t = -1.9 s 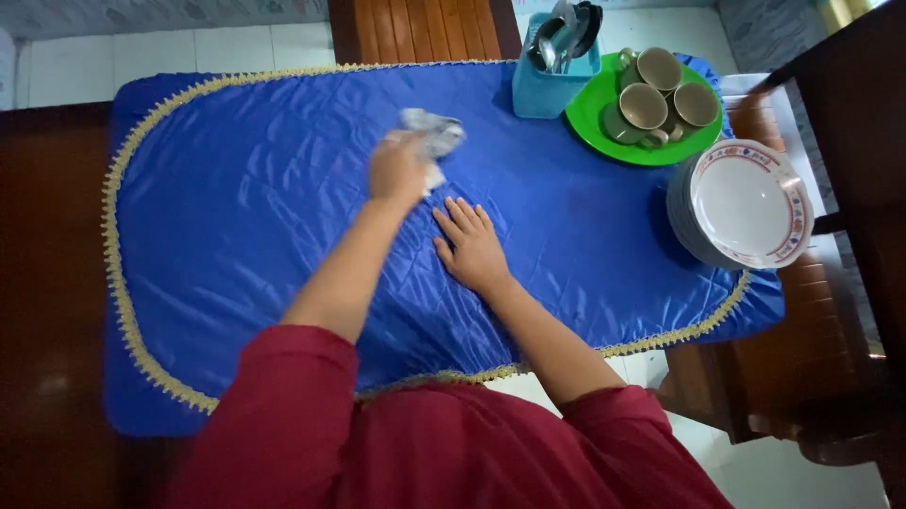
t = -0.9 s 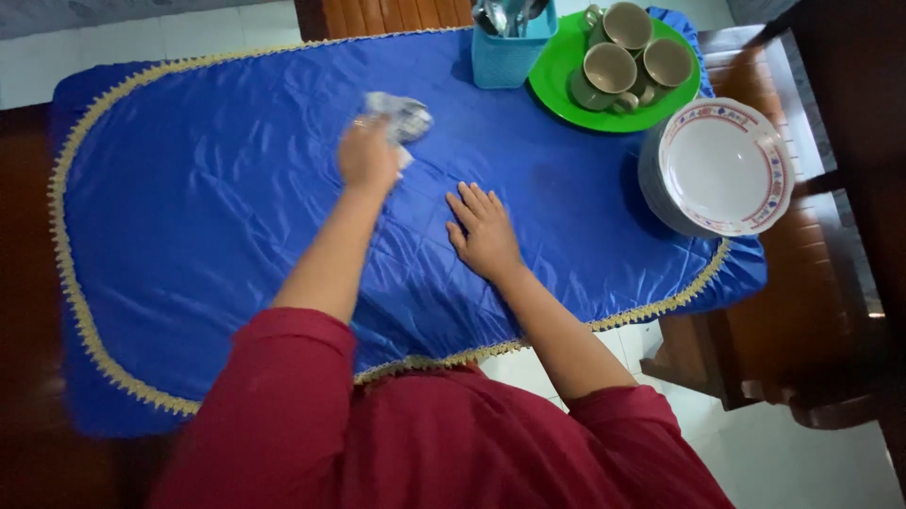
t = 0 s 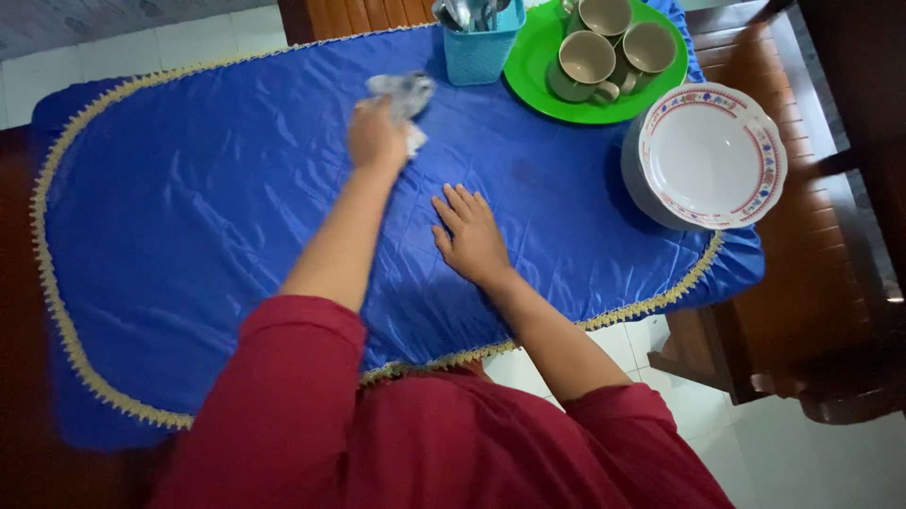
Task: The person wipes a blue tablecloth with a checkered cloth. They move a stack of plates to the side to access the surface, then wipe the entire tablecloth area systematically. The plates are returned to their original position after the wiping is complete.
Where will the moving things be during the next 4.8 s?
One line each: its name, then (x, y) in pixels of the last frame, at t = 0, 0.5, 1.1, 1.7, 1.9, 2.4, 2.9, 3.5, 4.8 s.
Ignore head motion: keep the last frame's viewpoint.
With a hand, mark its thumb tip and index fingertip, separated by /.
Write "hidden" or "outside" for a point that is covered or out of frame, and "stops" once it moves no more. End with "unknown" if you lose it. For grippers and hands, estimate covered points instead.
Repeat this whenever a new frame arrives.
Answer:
checkered cloth: (403, 102) (481, 133) (561, 143) (510, 157) (565, 149) (577, 185) (482, 210) (440, 207) (357, 229)
left hand: (402, 122)/(388, 99) (445, 125)/(438, 100) (357, 140)/(326, 112) (359, 140)/(328, 114) (360, 142)/(329, 116) (480, 186)/(469, 147) (448, 172)/(437, 137) (377, 182)/(358, 150) (278, 226)/(259, 191)
right hand: (436, 228)/(433, 200) (481, 156)/(515, 115) (556, 172)/(562, 150) (518, 186)/(516, 172) (548, 178)/(556, 151) (572, 220)/(573, 191) (494, 245)/(479, 216) (456, 243)/(437, 217) (370, 259)/(355, 234)

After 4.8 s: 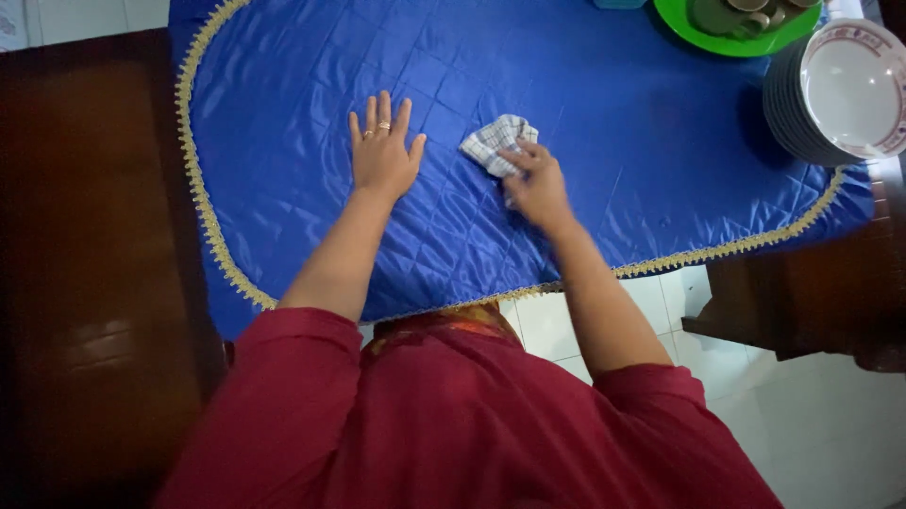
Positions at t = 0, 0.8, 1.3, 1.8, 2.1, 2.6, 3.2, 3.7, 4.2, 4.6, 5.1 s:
checkered cloth: (500, 146) (530, 98) (429, 165) (424, 133) (465, 101) (333, 166) (320, 161) (317, 161) (320, 132) (358, 127) (305, 174)
left hand: (423, 138)/(406, 101) (382, 132)/(353, 106) (371, 139)/(342, 111) (301, 160)/(270, 134) (276, 167)/(249, 140) (274, 177)/(250, 142) (266, 179)/(237, 142) (261, 171)/(214, 136) (202, 158)/(180, 134) (169, 158)/(169, 135) (168, 159)/(177, 135)
right hand: (507, 178)/(499, 151) (531, 120)/(534, 99) (459, 196)/(431, 173) (425, 171)/(415, 140) (463, 114)/(471, 102) (347, 191)/(342, 172) (340, 190)/(323, 166) (339, 201)/(317, 171) (328, 176)/(314, 137) (354, 151)/(357, 127) (318, 202)/(306, 183)

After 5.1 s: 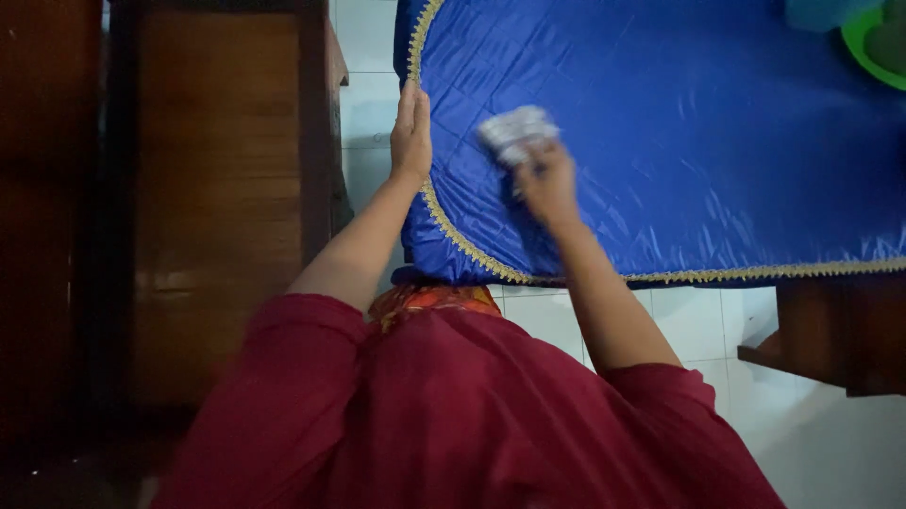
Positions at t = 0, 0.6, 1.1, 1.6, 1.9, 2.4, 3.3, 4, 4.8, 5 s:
checkered cloth: (517, 134) (547, 182) (532, 206) (533, 230) (678, 213) (721, 217) (697, 224) (696, 216) (822, 220) (831, 223)
left hand: (421, 98)/(409, 81) (470, 131)/(451, 104) (508, 154)/(494, 116) (499, 134)/(481, 99) (496, 132)/(476, 98) (498, 131)/(476, 100) (650, 187)/(655, 152) (654, 186)/(657, 151) (696, 188)/(692, 152) (696, 187)/(698, 151)
right hand: (521, 161)/(514, 142) (544, 213)/(545, 186) (539, 238)/(538, 216) (550, 267)/(535, 241) (657, 242)/(671, 216) (704, 238)/(717, 220) (668, 258)/(684, 237) (677, 251)/(687, 227) (807, 243)/(822, 229) (793, 243)/(815, 225)

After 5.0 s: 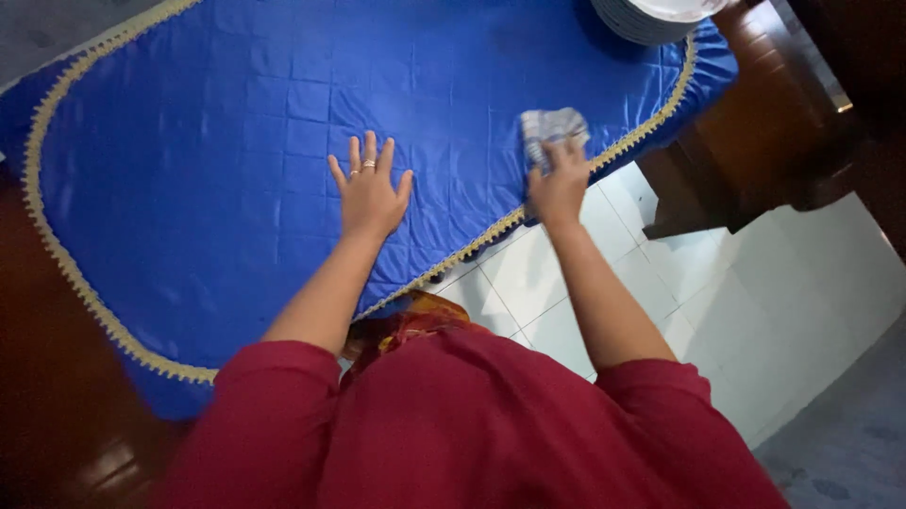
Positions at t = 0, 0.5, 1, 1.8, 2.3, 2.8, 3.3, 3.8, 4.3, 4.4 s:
checkered cloth: (553, 136) (587, 119) (564, 118) (570, 75) (551, 43) (523, 40) (494, 99) (493, 69) (502, 22) (477, 80)
left hand: (408, 175)/(390, 141) (408, 171)/(388, 141) (409, 165)/(389, 136) (446, 143)/(432, 111) (446, 141)/(434, 106) (450, 135)/(433, 105) stops
right hand: (539, 169)/(541, 146) (574, 146)/(579, 127) (562, 141)/(571, 125) (556, 114)/(561, 89) (548, 75)/(549, 52) (534, 63)/(532, 44) (519, 115)/(502, 98) (513, 102)/(497, 80) (505, 62)/(497, 38) (503, 103)/(485, 84)

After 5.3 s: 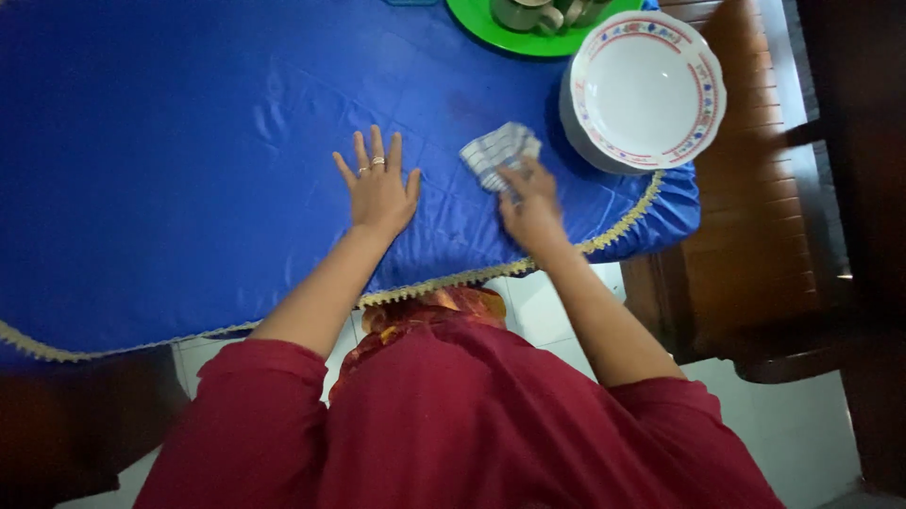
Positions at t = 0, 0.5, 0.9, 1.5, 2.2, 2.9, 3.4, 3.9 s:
checkered cloth: (500, 154) (538, 184) (606, 209) (665, 191) (675, 178) (701, 122) (688, 26) outside
left hand: (417, 173)/(396, 137) (500, 165)/(482, 129) (524, 160)/(506, 127) (521, 158)/(505, 127) (514, 161)/(498, 132) (571, 150)/(552, 110) (572, 133)/(549, 97) (535, 110)/(516, 72)
right hand: (503, 199)/(496, 172) (546, 226)/(536, 200) (623, 246)/(610, 225) (679, 227)/(670, 207) (680, 215)/(679, 194) (699, 157)/(693, 132) (697, 61)/(686, 40) (682, 22)/outside

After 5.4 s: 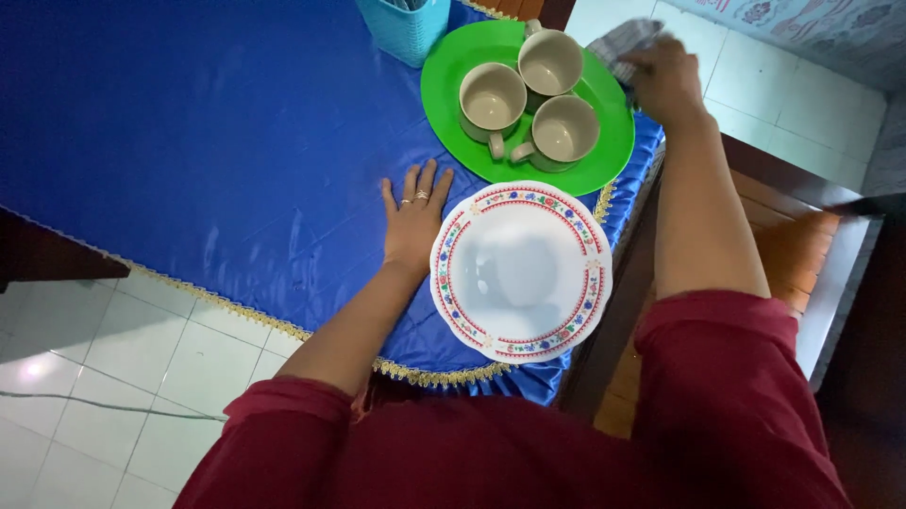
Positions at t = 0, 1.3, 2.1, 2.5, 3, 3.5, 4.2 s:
checkered cloth: (627, 48) (665, 200) (613, 280) (596, 333) (648, 326) (506, 221) (494, 271)
left hand: (474, 219)/(449, 170) (452, 208)/(449, 168) (456, 210)/(449, 167) (460, 211)/(450, 168) (460, 223)/(459, 192) (463, 213)/(476, 182) (457, 212)/(472, 185)
right hand: (643, 70)/(620, 58) (660, 228)/(660, 204) (582, 309)/(592, 284) (576, 367)/(581, 333) (620, 364)/(641, 337) (500, 272)/(503, 237) (506, 314)/(497, 284)

